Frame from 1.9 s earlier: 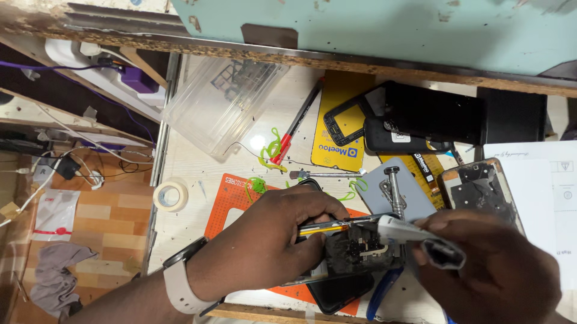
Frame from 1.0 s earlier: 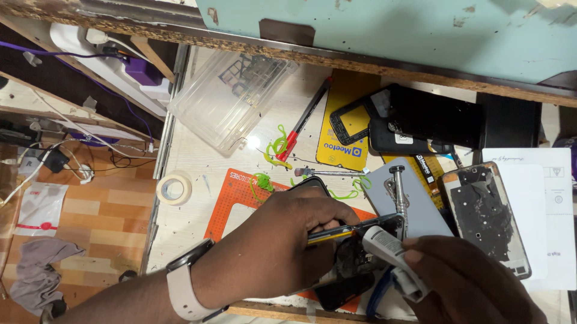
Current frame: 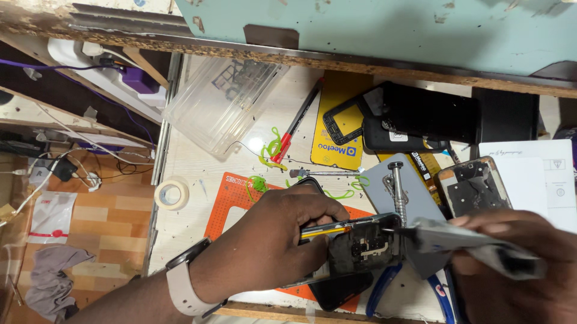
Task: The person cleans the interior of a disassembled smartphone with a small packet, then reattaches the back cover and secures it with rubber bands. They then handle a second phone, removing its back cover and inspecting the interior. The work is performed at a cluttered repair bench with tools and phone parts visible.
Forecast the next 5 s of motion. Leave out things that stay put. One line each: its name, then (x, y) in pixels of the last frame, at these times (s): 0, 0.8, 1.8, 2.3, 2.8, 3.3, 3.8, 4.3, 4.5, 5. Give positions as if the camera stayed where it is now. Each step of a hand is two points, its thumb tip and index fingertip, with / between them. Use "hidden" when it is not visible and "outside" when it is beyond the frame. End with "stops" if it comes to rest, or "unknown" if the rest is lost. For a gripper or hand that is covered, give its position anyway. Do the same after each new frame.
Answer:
opened smartphone body: (343, 251) (382, 230) (356, 236) (353, 246) (369, 250) (340, 283) (332, 273) (322, 273) (325, 271) (339, 263)
white and blue glue tube: (469, 247) (506, 209) (390, 241) (466, 207) (473, 157) (438, 157) stops
left hand: (322, 244)/(342, 224) (353, 226)/(377, 206) (331, 232)/(357, 211) (326, 240)/(350, 220) (338, 244)/(362, 223) (318, 270)/(341, 248) (315, 260)/(337, 236) (304, 263)/(330, 240) (311, 266)/(333, 242) (327, 264)/(342, 243)
right hand: (461, 250)/(488, 234) (521, 206)/(517, 184) (401, 250)/(419, 218) (459, 224)/(480, 192) (499, 155)/(512, 129) (381, 268)/(375, 246) (364, 268)/(357, 247) (355, 273)/(342, 253) (357, 275)/(341, 256) (362, 265)/(366, 256)

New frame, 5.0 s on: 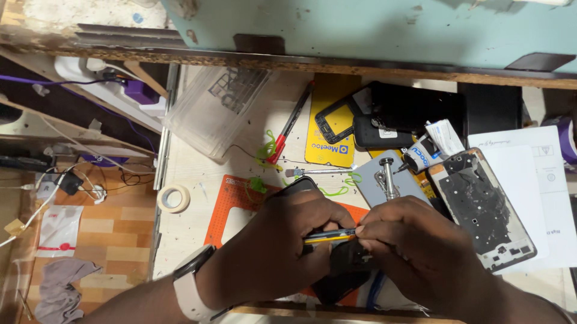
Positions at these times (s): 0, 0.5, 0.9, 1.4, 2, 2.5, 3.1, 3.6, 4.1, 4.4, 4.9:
opened smartphone body: (341, 247) (367, 232) (387, 254) (384, 265) (383, 261) (385, 262) (390, 260) (397, 249) (411, 272) (431, 285) (372, 223)
left hand: (329, 248)/(343, 226) (352, 242)/(373, 216) (369, 265)/(391, 235) (363, 273)/(385, 239) (365, 266)/(386, 233) (368, 269)/(388, 234) (377, 272)/(391, 234) (371, 260)/(374, 215) outside/(387, 229) outside/(410, 254) (309, 240)/(391, 200)
right hand: (364, 247)/(367, 237) (382, 244)/(384, 212) (398, 262)/(398, 220) (401, 271)/(398, 263) (404, 270)/(399, 262) (406, 272)/(398, 252) (412, 272)/(404, 248) (415, 267)/(410, 209) (455, 269)/(449, 255) (460, 277)/(453, 252) (456, 233)/(487, 187)

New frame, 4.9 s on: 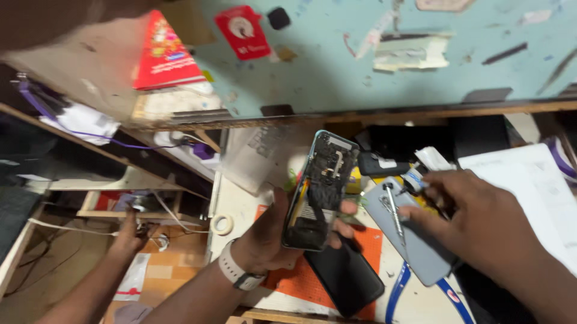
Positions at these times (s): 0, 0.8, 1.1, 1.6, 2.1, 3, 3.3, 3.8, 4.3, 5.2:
opened smartphone body: (320, 191) (308, 187) (315, 201) (317, 209) (312, 213) (304, 216) (290, 217) (302, 209) (292, 206) (277, 227)
white and blue glue tube: (424, 171) (423, 177) (423, 182) (418, 199) (351, 218) (340, 238) (325, 255) (343, 258) (363, 251) (352, 219)
left hand: (273, 190)/(343, 184) (237, 177)/(330, 173) (249, 181)/(338, 188) (255, 181)/(340, 194) (256, 188)/(339, 197) (261, 191)/(324, 215) (267, 243)/(318, 210) (246, 185)/(323, 199) (235, 187)/(313, 188) (240, 201)/(297, 208)
right hand: (409, 213)/(433, 180) (430, 194)/(433, 173) (420, 186)/(431, 153) (418, 207)/(423, 190) (351, 239)/(344, 213) (344, 270)/(327, 239) (324, 285)/(297, 251) (342, 278)/(328, 254) (361, 273)/(353, 251) (344, 242)/(342, 218)

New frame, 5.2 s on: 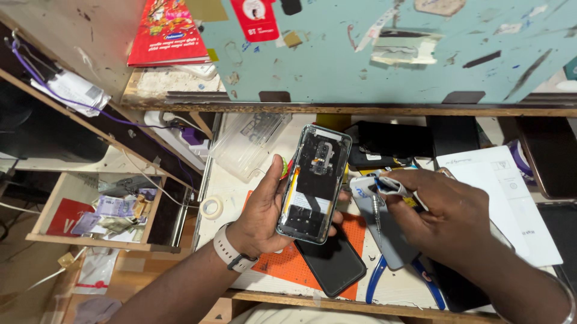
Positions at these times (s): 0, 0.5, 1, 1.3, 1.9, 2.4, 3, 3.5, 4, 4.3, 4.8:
opened smartphone body: (314, 184) (316, 194) (318, 195) (318, 196) (334, 209) (342, 209) (344, 207) (348, 206) stops
white and blue glue tube: (379, 187) (398, 161) (394, 164) (398, 154) (396, 157) (387, 170) (389, 170) (395, 165) (402, 161) (395, 162) (398, 165)
left hand: (274, 157)/(336, 166) (277, 163)/(334, 179) (277, 163)/(336, 180) (280, 161)/(340, 179) (298, 170)/(357, 204) (308, 169)/(363, 205) (311, 169)/(366, 205) (313, 167)/(368, 203) stops
right hand: (390, 197)/(390, 171) (407, 170)/(410, 148) (404, 173)/(406, 152) (406, 166)/(406, 147) (407, 168)/(410, 147) (398, 179)/(399, 158) (398, 182)/(400, 164) (404, 172)/(410, 153) (408, 167)/(412, 151) (401, 170)/(405, 156) (404, 171)/(409, 154)

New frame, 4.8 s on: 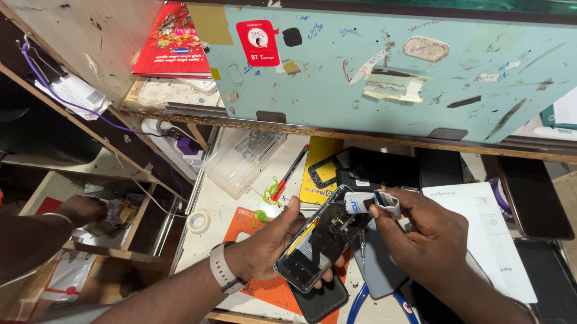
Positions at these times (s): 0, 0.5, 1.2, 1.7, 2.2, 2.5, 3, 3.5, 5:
opened smartphone body: (323, 239) (322, 241) (310, 216) (301, 213) (299, 212) (298, 209) (298, 204) (299, 195) (288, 191)
white and blue glue tube: (371, 203) (372, 199) (378, 183) (384, 183) (379, 190) (371, 200) (358, 217) (353, 234) (370, 198)
pale blue Vivo back cover: (378, 261) (378, 261) (378, 261) (378, 261) (378, 261) (378, 261) (378, 261) (378, 261) (359, 244)
left hand: (291, 196)/(344, 236) (292, 198)/(342, 242) (277, 177)/(331, 207) (256, 175)/(322, 198) (256, 173)/(322, 196) (255, 172)/(319, 191) (252, 167)/(319, 185) (258, 162)/(320, 173) (242, 164)/(311, 181)
right hand: (377, 210)/(383, 194) (379, 207)/(382, 190) (386, 193)/(392, 173) (390, 196)/(399, 176) (387, 203)/(393, 184) (377, 212)/(383, 191) (367, 231)/(371, 206) (365, 253)/(363, 223) (364, 257)/(372, 207)

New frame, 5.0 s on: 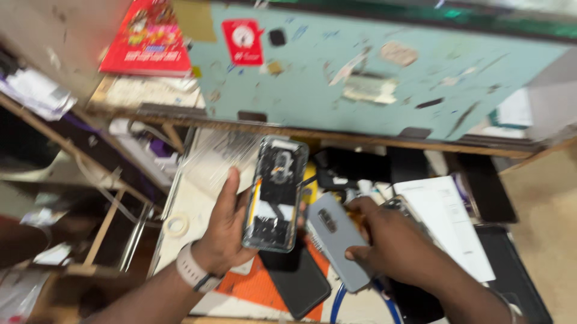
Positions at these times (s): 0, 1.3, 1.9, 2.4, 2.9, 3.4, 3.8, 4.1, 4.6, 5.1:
opened smartphone body: (275, 194) (284, 196) (294, 215) (294, 217) (296, 216) (294, 225) (298, 234) (297, 233) (300, 235) (301, 200)
pale blue Vivo back cover: (341, 241) (332, 196) (310, 218) (307, 213) (303, 213) (295, 224) (301, 233) (300, 232) (302, 233) (301, 199)
left hand: (228, 170)/(296, 184) (256, 178)/(294, 176) (283, 205)/(307, 182) (283, 207)/(306, 185) (285, 207)/(303, 182) (287, 213)/(302, 201) (282, 217)/(295, 213) (284, 221)/(294, 217) (288, 220)/(297, 218) (286, 221)/(290, 215)
right hand: (346, 253)/(351, 207) (326, 215)/(337, 178) (294, 242)/(316, 189) (291, 244)/(316, 190) (287, 251)/(310, 194) (308, 231)/(320, 196) (317, 227)/(312, 224) stops

